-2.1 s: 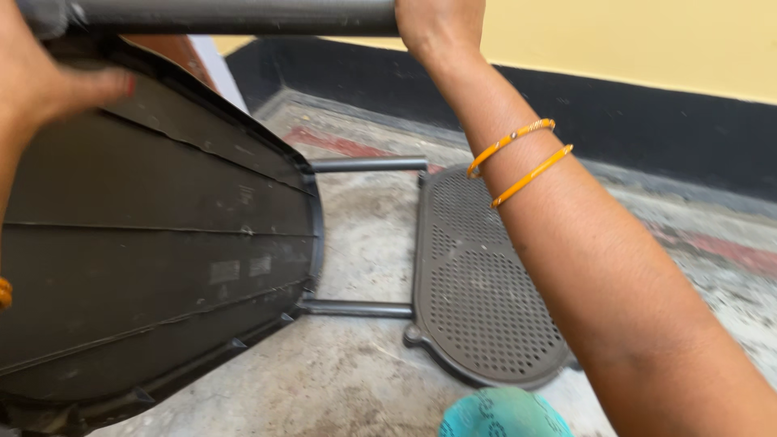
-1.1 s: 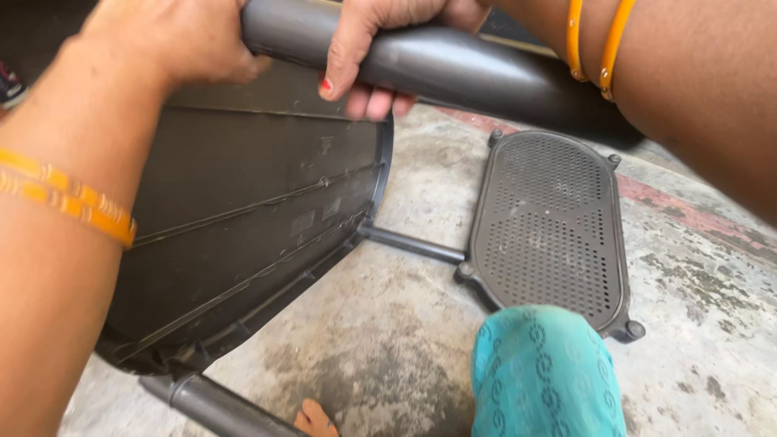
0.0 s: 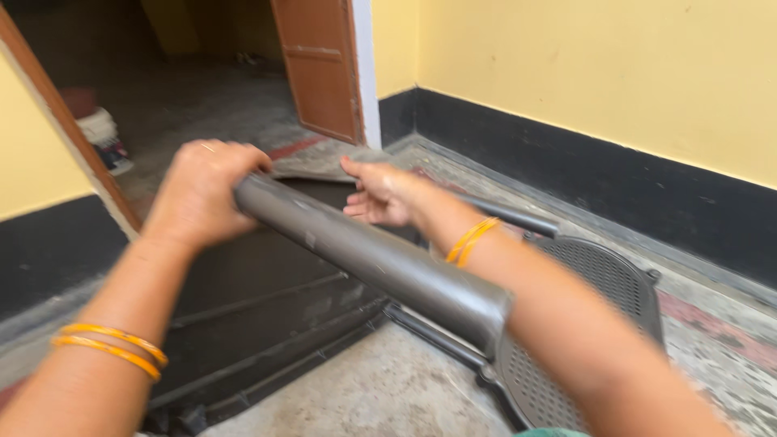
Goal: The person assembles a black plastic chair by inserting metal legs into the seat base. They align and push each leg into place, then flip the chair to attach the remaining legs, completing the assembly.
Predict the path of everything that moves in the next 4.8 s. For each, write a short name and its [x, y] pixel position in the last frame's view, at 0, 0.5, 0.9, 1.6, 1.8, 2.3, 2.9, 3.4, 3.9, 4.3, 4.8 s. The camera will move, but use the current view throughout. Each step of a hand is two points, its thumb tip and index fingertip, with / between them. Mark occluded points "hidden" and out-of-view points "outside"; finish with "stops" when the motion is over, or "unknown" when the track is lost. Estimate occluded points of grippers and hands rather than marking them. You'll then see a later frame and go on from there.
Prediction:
black plastic seat base with legs: [261, 297] [269, 317] [282, 282] [330, 280] [323, 295] [349, 284] [324, 260] [358, 269] [350, 279] [363, 277] [375, 277]
dark grey tubular leg: [358, 249] [407, 251] [351, 340] [352, 423] [350, 420] [393, 385] [347, 431] [390, 372] [425, 355] [461, 326] [502, 324]
perforated oval plastic panel: [589, 310] [589, 310] [589, 310] [589, 310] [589, 310] [589, 310] [588, 314] [640, 359] [609, 365] stops
left hand: [258, 207]/[262, 172] [257, 212]/[263, 174] [234, 263]/[217, 272] [261, 362]/[268, 357] [282, 397]/[293, 367] [338, 395]/[362, 358] [290, 389]/[287, 371] [345, 377]/[366, 339] [413, 353]/[424, 347] [458, 328]/[471, 314] [396, 356]/[394, 323]
right hand: [338, 155]/[352, 184] [309, 165]/[291, 171] [262, 192]/[259, 188] [294, 278]/[299, 265] [355, 348]/[353, 312] [462, 396]/[457, 372] [459, 412]/[467, 385] outside [502, 404]/[502, 377] [548, 340]/[539, 317] [423, 368]/[424, 356]

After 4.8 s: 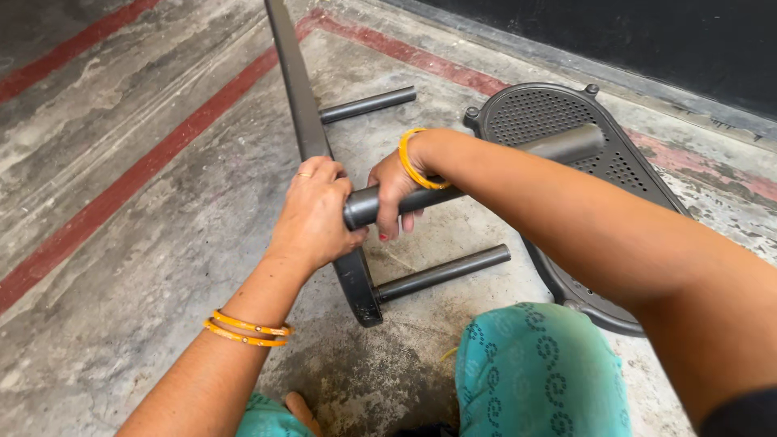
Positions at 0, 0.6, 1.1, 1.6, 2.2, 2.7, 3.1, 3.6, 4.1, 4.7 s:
black plastic seat base with legs: [313, 146] [311, 146] [313, 146] [317, 143] [317, 126] [323, 126] [326, 131] [309, 130] [315, 120] [316, 126]
dark grey tubular leg: [474, 172] [480, 174] [476, 173] [468, 168] [453, 143] [458, 144] [455, 146] [460, 155] [467, 137] [469, 152]
left hand: [359, 232]/[349, 197] [363, 239]/[351, 200] [357, 231]/[347, 195] [359, 215]/[352, 186] [344, 187]/[336, 168] [347, 186]/[338, 162] [347, 190]/[336, 165] [345, 202]/[341, 170] [351, 187]/[341, 163] [354, 197]/[346, 170]
right hand: [391, 237]/[391, 225] [390, 223]/[377, 199] [392, 238]/[393, 224] [383, 201]/[375, 184] [373, 207]/[371, 188] [376, 187]/[369, 169] [372, 181]/[357, 147] [379, 196]/[366, 175] [380, 205]/[379, 190] [376, 182]/[367, 165]

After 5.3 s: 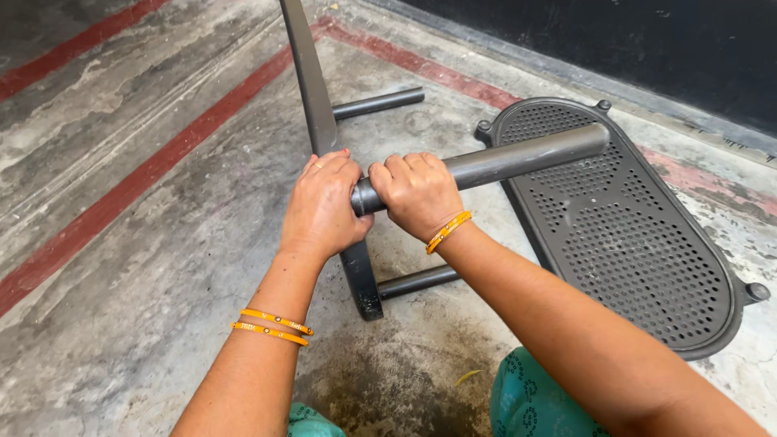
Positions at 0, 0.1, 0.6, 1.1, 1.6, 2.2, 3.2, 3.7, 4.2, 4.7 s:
right hand: [388, 180]/[388, 181] [392, 190]/[390, 187] [398, 227]/[385, 223] [388, 185]/[385, 185] [399, 232]/[387, 218] [397, 202]/[387, 188] [408, 213]/[395, 195] [396, 213]/[386, 190] [407, 207]/[396, 190] [386, 197]/[371, 174]

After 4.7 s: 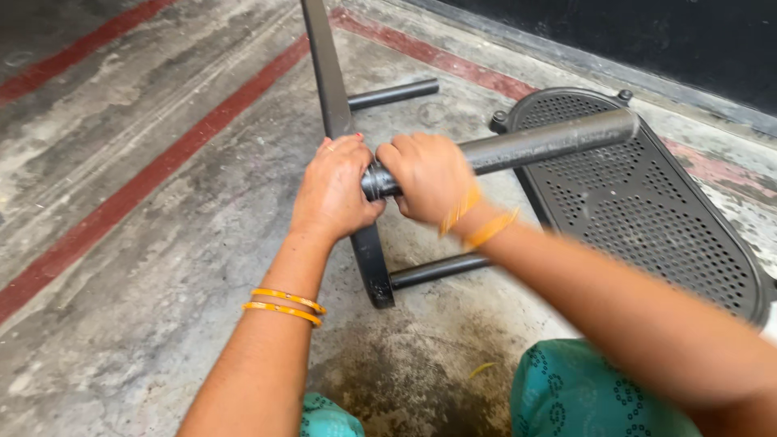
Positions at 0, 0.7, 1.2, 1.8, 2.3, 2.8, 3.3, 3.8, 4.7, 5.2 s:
left hand: [376, 199]/[369, 171] [380, 199]/[371, 166] [379, 193]/[369, 167] [384, 192]/[380, 159] [378, 195]/[366, 169] [380, 191]/[374, 162] [378, 191]/[368, 166] [381, 196]/[373, 168] [376, 196]/[368, 162] [383, 199]/[374, 172]
right hand: [395, 184]/[380, 160] [419, 208]/[405, 200] [400, 169]/[395, 159] [423, 199]/[414, 188] [396, 160]/[392, 155] [418, 199]/[406, 183] [397, 169]/[386, 149] [423, 202]/[408, 184] [411, 183]/[400, 166] [417, 211]/[401, 191]

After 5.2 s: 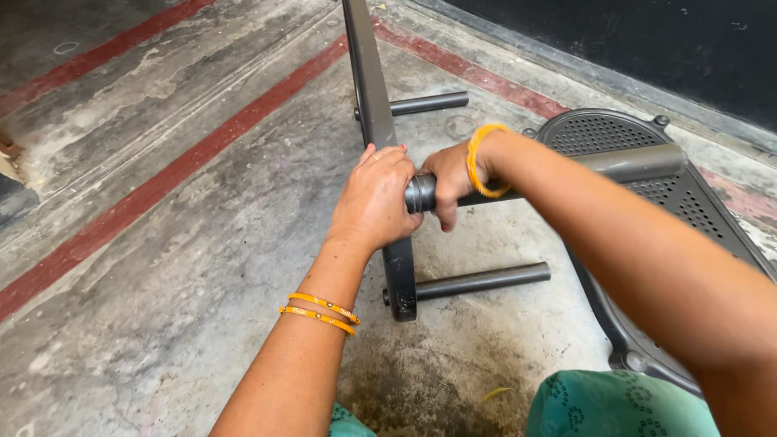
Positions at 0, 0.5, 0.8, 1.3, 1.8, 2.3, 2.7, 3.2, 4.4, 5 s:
right hand: [448, 227]/[432, 206] [437, 176]/[432, 174] [456, 219]/[439, 201] [433, 186]/[424, 163] [458, 204]/[445, 187] [452, 210]/[438, 179] [471, 188]/[463, 171] [477, 220]/[465, 203] [467, 218]/[452, 193] [457, 185]/[450, 176]

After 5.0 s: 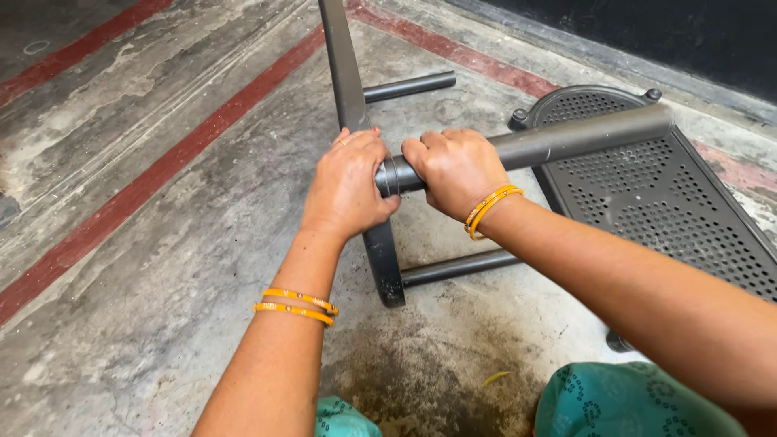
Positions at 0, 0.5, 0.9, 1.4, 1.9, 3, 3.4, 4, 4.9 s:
right hand: [431, 173]/[422, 164] [440, 198]/[423, 181] [422, 172]/[416, 163] [435, 208]/[426, 195] [416, 167]/[406, 151] [412, 173]/[400, 143] [423, 179]/[415, 161] [422, 196]/[405, 166] [437, 210]/[430, 194]

